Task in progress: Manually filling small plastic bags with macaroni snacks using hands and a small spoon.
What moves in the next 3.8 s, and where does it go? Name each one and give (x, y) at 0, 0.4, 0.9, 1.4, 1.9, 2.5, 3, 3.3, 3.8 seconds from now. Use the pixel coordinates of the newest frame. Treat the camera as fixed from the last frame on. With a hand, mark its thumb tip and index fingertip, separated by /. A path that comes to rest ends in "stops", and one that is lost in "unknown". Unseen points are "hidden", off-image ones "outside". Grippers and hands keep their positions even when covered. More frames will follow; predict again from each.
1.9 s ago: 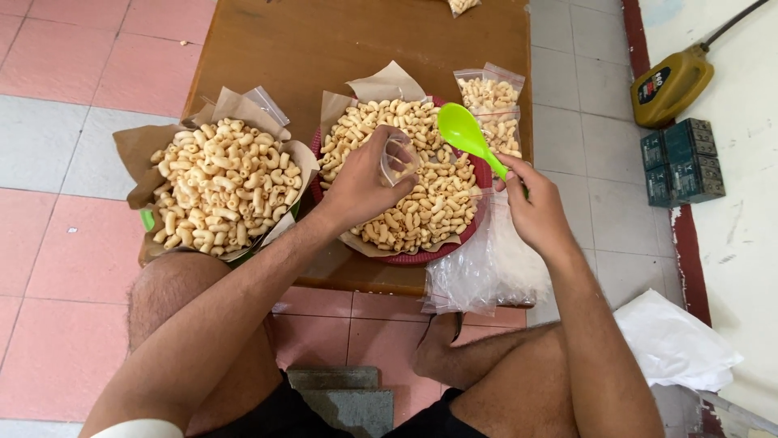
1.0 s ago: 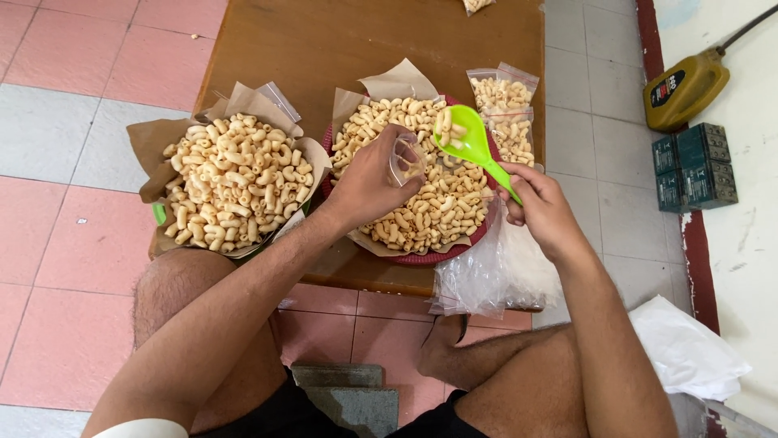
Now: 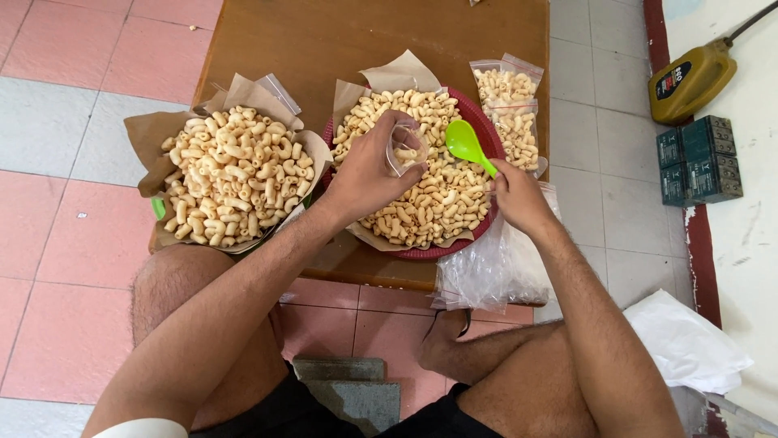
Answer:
green plastic spoon: (470, 148) (480, 148) (479, 149) (465, 157) (468, 143) (491, 138) (490, 131) (486, 147) (461, 162)
right hand: (497, 180)/(482, 164) (506, 175)/(493, 163) (515, 174)/(499, 165) (497, 182)/(482, 171) (515, 189)/(494, 166) (518, 177)/(509, 155) (514, 168)/(501, 144) (515, 172)/(500, 156) (492, 179)/(475, 167)

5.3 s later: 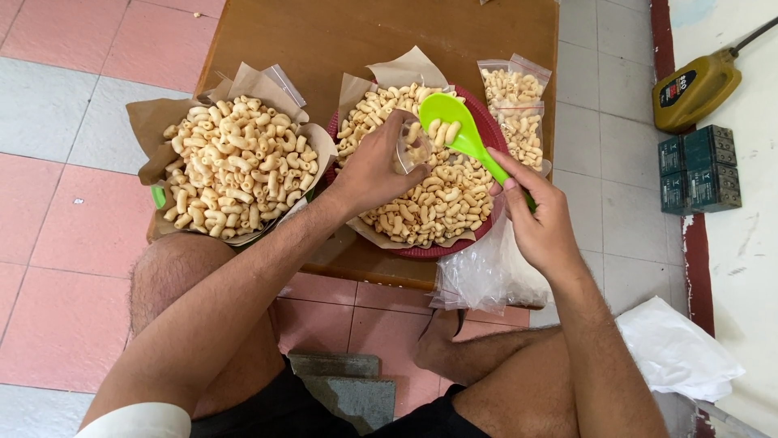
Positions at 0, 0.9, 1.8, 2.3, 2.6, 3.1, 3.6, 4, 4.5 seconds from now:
green plastic spoon: (467, 139) (498, 141) (482, 151) (472, 144) (475, 136) (487, 156) (476, 153) (478, 127) (454, 137)
left hand: (424, 174)/(416, 128) (425, 151)/(423, 97) (425, 178)/(427, 125) (421, 180)/(418, 135) (424, 178)/(421, 130) (417, 152)/(417, 103) (414, 161)/(413, 108) (409, 169)/(405, 120) (412, 168)/(410, 124)
right hand: (514, 181)/(493, 149) (526, 178)/(514, 153) (523, 176)/(503, 158) (519, 189)/(499, 157) (521, 187)/(504, 150) (521, 190)/(503, 168) (514, 179)/(494, 161) (522, 171)/(502, 141) (507, 176)/(480, 142)

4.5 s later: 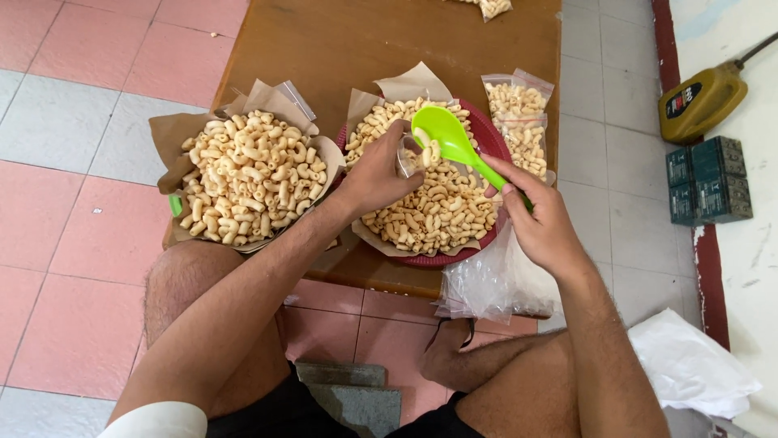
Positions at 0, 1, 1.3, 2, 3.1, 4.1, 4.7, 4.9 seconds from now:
green plastic spoon: (458, 147) (507, 149) (498, 147) (489, 153) (484, 167) (495, 142) (483, 168) (482, 171)
small clear zip bag: (413, 156) (403, 158) (400, 156) (390, 155) (414, 166) (418, 162) (408, 161) (408, 163)
left hand: (418, 177)/(416, 134) (417, 164)/(427, 120) (411, 167)/(422, 123) (401, 167)/(411, 123) (419, 184)/(432, 138) (426, 180)/(429, 137) (430, 169)/(428, 125) (426, 168)/(426, 126)
right hand: (510, 184)/(483, 151) (522, 177)/(509, 158) (518, 173)/(503, 154) (513, 187)/(490, 164) (511, 185)/(493, 172) (533, 187)/(512, 154) (514, 188)/(495, 174) (508, 188)/(491, 175)

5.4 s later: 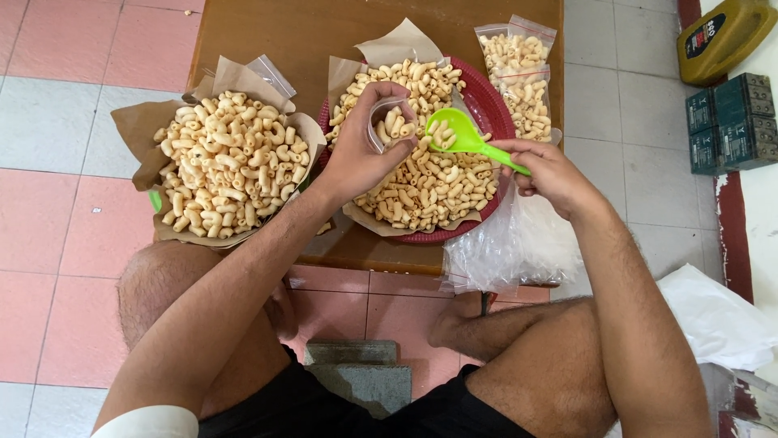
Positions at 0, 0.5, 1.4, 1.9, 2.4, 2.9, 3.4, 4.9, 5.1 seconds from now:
green plastic spoon: (469, 141) (460, 111) (534, 159) stops
small clear zip bag: (393, 128) (406, 125) (400, 159) (433, 126) (433, 130) (431, 123) (425, 122) (436, 116) (439, 119)
left hand: (407, 138)/(405, 90) (419, 152)/(410, 102) (405, 149)/(432, 90) (433, 154)/(426, 77) (434, 150)/(428, 89) (433, 155)/(424, 103) (419, 167)/(412, 104) (434, 119)/(434, 98) (433, 129)/(434, 102)
right hand: (514, 161)/(492, 143) (518, 160)/(493, 121) (457, 172)/(461, 110) (421, 184)/(430, 126) (419, 174)/(428, 125) (420, 182)/(429, 126) (416, 178)/(425, 135) (445, 126)/(451, 91) (443, 125)/(450, 96)

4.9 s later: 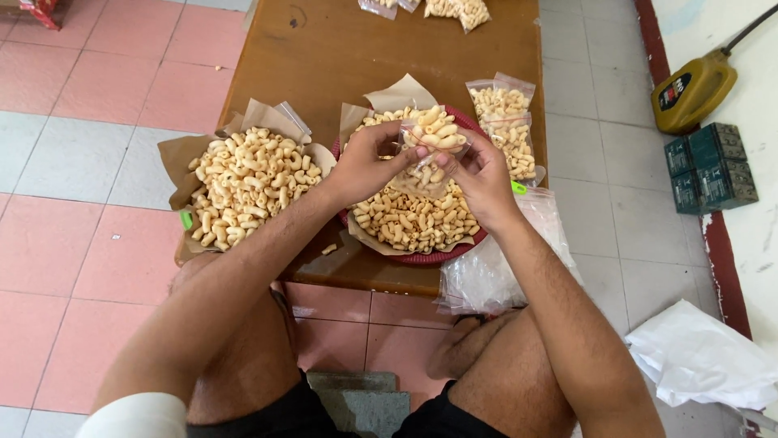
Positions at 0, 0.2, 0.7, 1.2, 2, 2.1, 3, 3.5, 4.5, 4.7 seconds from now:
left hand: (428, 150)/(428, 134) (427, 159)/(427, 138) (427, 142)/(424, 141) (429, 154)/(427, 149) (429, 152)/(425, 149) (426, 152)/(422, 150) (428, 174)/(421, 139) (427, 178)/(424, 144) (426, 180)/(423, 152) (430, 156)/(422, 150)
right hand: (437, 156)/(442, 129) (435, 155)/(441, 133) (432, 153)/(435, 136) (432, 159)/(434, 142) (433, 160)/(430, 147) (432, 158)/(430, 143) (425, 176)/(435, 149) (419, 183)/(426, 157) (429, 161)/(429, 162) (425, 166)/(428, 154)

